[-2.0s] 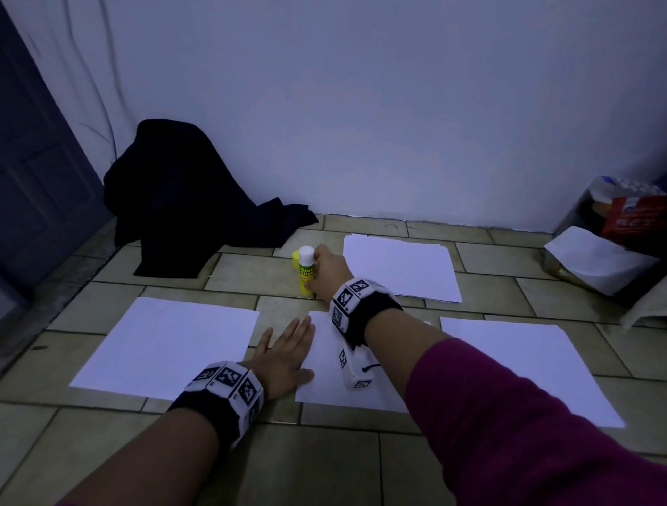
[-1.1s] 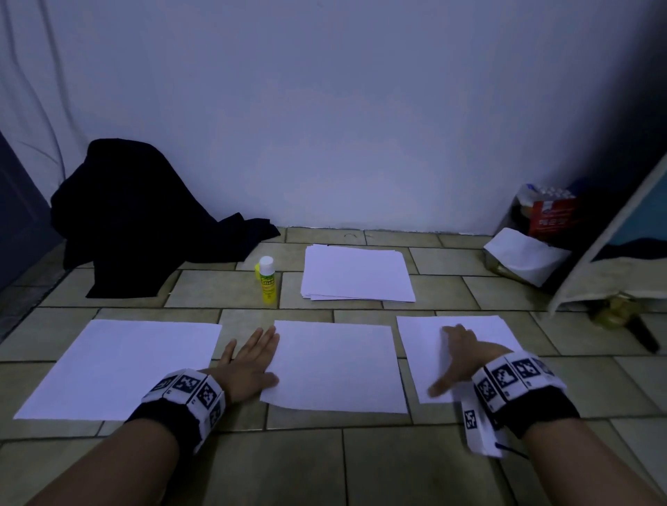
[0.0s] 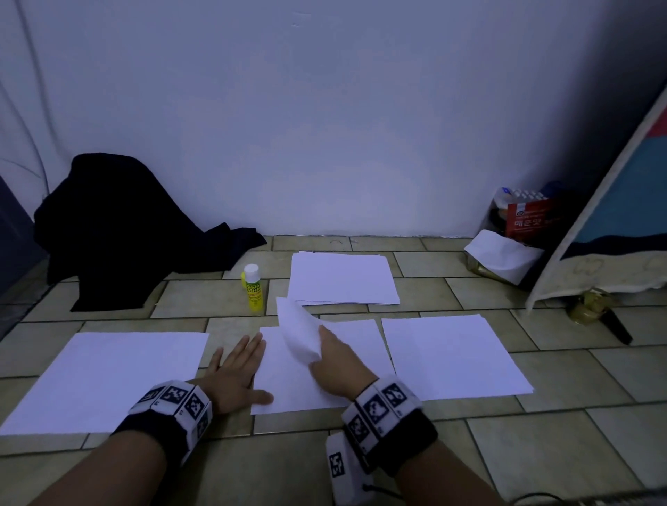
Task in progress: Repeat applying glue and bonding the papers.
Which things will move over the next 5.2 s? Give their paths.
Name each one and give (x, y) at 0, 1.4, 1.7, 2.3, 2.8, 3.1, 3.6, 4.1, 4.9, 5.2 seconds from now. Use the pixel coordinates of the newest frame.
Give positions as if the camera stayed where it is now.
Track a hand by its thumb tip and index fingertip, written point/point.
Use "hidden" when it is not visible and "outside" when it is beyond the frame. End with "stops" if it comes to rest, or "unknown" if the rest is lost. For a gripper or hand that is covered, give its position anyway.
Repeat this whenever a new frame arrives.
white paper sheet: (328, 349) (324, 359) (326, 359) (326, 359) (327, 359) (324, 365) stops
left hand: (271, 397)/(261, 340) (272, 397)/(260, 339) (272, 397)/(260, 340) (272, 397)/(260, 341) (272, 397)/(261, 340) (272, 398)/(261, 340) (265, 405)/(252, 329) (263, 382)/(262, 336) (259, 398)/(260, 344) (259, 398)/(263, 342)
right hand: (313, 359)/(320, 324) (303, 370)/(311, 341) (301, 361)/(316, 339) (296, 364)/(315, 342) (291, 362)/(316, 340) (282, 375)/(294, 353) (281, 378)/(292, 355) (290, 391)/(293, 358) (289, 369)/(294, 345) (283, 373)/(289, 350)

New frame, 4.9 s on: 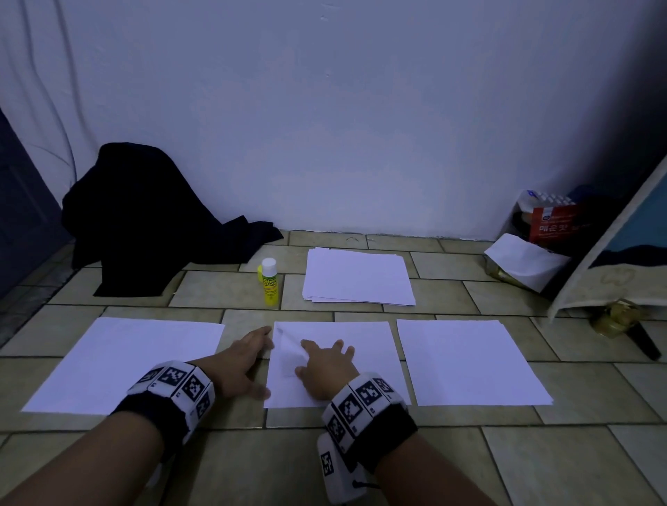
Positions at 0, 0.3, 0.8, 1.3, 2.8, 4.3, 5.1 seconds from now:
white paper sheet: (336, 362) (335, 362) (335, 362) (335, 362) (328, 364) (318, 391) (312, 393)
left hand: (272, 392)/(275, 338) (272, 391)/(278, 336) (272, 393)/(278, 338) (270, 393)/(279, 330) (279, 399)/(276, 327) (290, 408)/(280, 327) (278, 369)/(281, 349)
right hand: (303, 365)/(308, 341) (296, 368)/(303, 345) (293, 368)/(303, 343) (286, 367)/(315, 338) (303, 392)/(296, 330) (300, 395)/(286, 328) (321, 355)/(318, 350)

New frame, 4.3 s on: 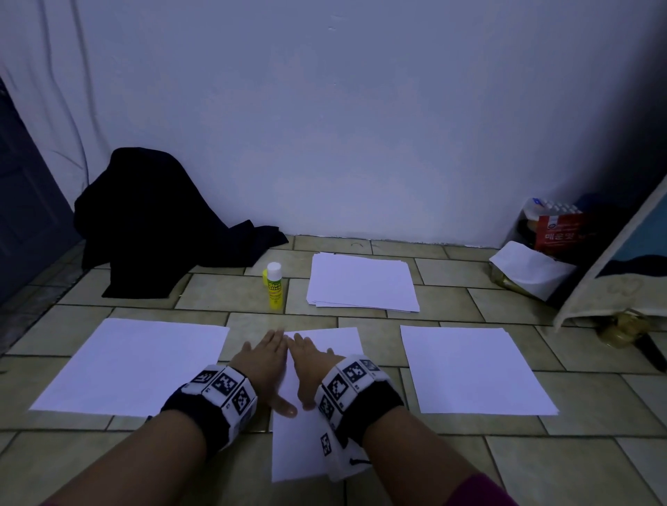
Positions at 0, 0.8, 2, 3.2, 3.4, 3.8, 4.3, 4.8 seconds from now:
white paper sheet: (321, 396) (315, 398) (310, 385) (320, 396) (323, 398) (325, 377) stops
left hand: (293, 413)/(284, 331) (281, 373)/(284, 353) (290, 358)/(283, 347) (299, 396)/(289, 325) (305, 369)/(280, 331) (300, 389)/(285, 347) (284, 406)/(279, 335) (290, 413)/(274, 333)
right hand: (303, 400)/(290, 332) (324, 360)/(322, 355) (343, 367)/(347, 348) (343, 387)/(358, 335) (343, 385)/(358, 343) (295, 386)/(302, 345) (380, 419)/(372, 338) (377, 414)/(380, 316)

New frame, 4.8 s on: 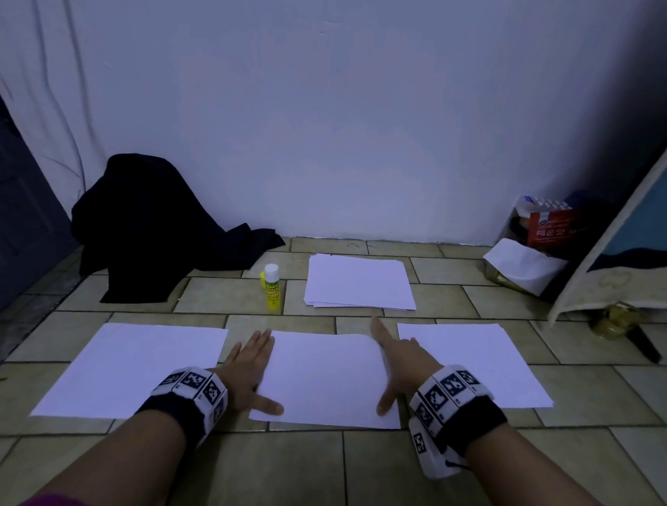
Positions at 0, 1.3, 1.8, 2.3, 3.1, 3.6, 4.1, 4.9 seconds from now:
white paper sheet: (326, 377) (368, 272) (357, 278) stops
white paper sheet: (134, 369) (134, 369) (134, 369) (134, 369) (134, 369) (134, 369) (138, 370) (130, 331)
left hand: (290, 410)/(273, 334) (296, 396)/(271, 334) (294, 386)/(275, 334) (295, 386)/(274, 335) (290, 395)/(269, 334) (218, 399)/(191, 318) (198, 397)/(179, 336) (166, 327)/(163, 297)
right hand: (375, 410)/(377, 314) (407, 276)/(397, 264) (395, 292)/(388, 280) (385, 286)/(400, 268) (391, 409)/(414, 336) (383, 418)/(418, 336) stops

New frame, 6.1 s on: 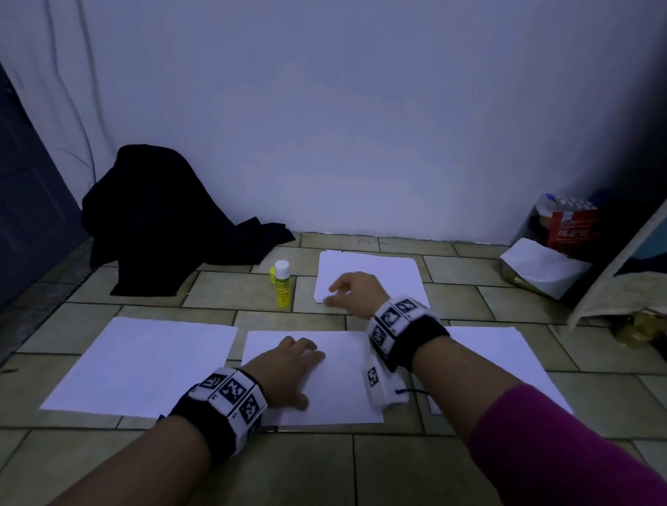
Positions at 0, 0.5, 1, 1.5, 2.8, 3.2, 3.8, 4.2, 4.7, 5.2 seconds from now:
yellow glue stick: (282, 284) (282, 285) (360, 304) (356, 308) (339, 298) (343, 318) (402, 361) (381, 310) (344, 303) (388, 343)
white paper sheet: (311, 376) (313, 376) (311, 374) (316, 375) (331, 384) (329, 384) (333, 378) (317, 374) (316, 376) (314, 380)
left hand: (311, 402)/(326, 348) (310, 397)/(312, 351) (324, 397)/(334, 351) (319, 398)/(334, 351) (320, 387)/(318, 348) (319, 389)/(316, 348) (305, 383)/(312, 344) (318, 390)/(322, 347) (320, 392)/(327, 343) (314, 377)/(338, 347)
right hand: (322, 300)/(329, 292) (282, 287)/(288, 283) (352, 307)/(351, 281) (354, 315)/(354, 298) (335, 299)/(340, 285) (343, 322)/(341, 305) (401, 360)/(397, 347) (377, 311)/(383, 299) (345, 302)/(346, 289) (387, 346)/(381, 328)

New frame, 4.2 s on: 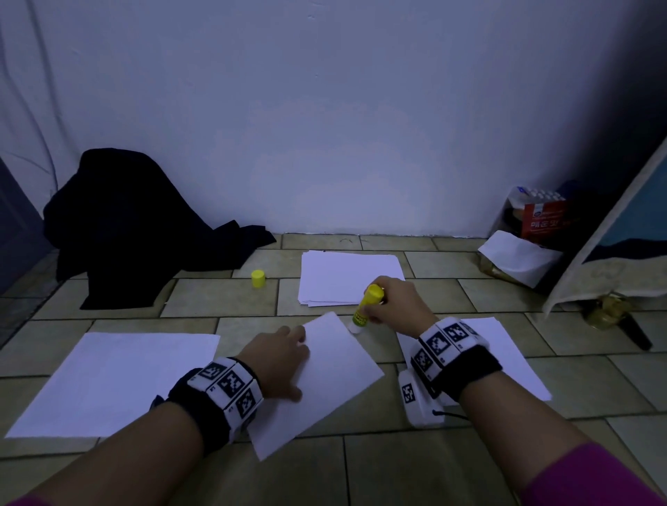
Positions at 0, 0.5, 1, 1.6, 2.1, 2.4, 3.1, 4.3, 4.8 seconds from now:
yellow glue stick: (366, 309) (328, 303) (374, 342) (335, 304) (295, 299) (312, 313) (395, 315) (262, 289) (260, 289)
white paper sheet: (304, 378) (303, 379) (302, 384) (318, 392) (324, 374) (323, 374) (326, 376) (330, 366) (330, 366)
left hand: (306, 393)/(308, 349) (308, 395)/(313, 345) (302, 380)/(325, 348) (296, 372)/(306, 344) (294, 375)/(296, 343) (293, 377)/(297, 340) (288, 383)/(295, 337) (298, 384)/(275, 332) (289, 395)/(274, 333)
right hand: (362, 309)/(367, 298) (330, 303)/(330, 289) (373, 344)/(366, 327) (333, 304)/(335, 291) (296, 304)/(298, 287) (314, 315)/(310, 300) (396, 315)/(400, 313) (268, 293)/(270, 285) (295, 296)/(307, 272)

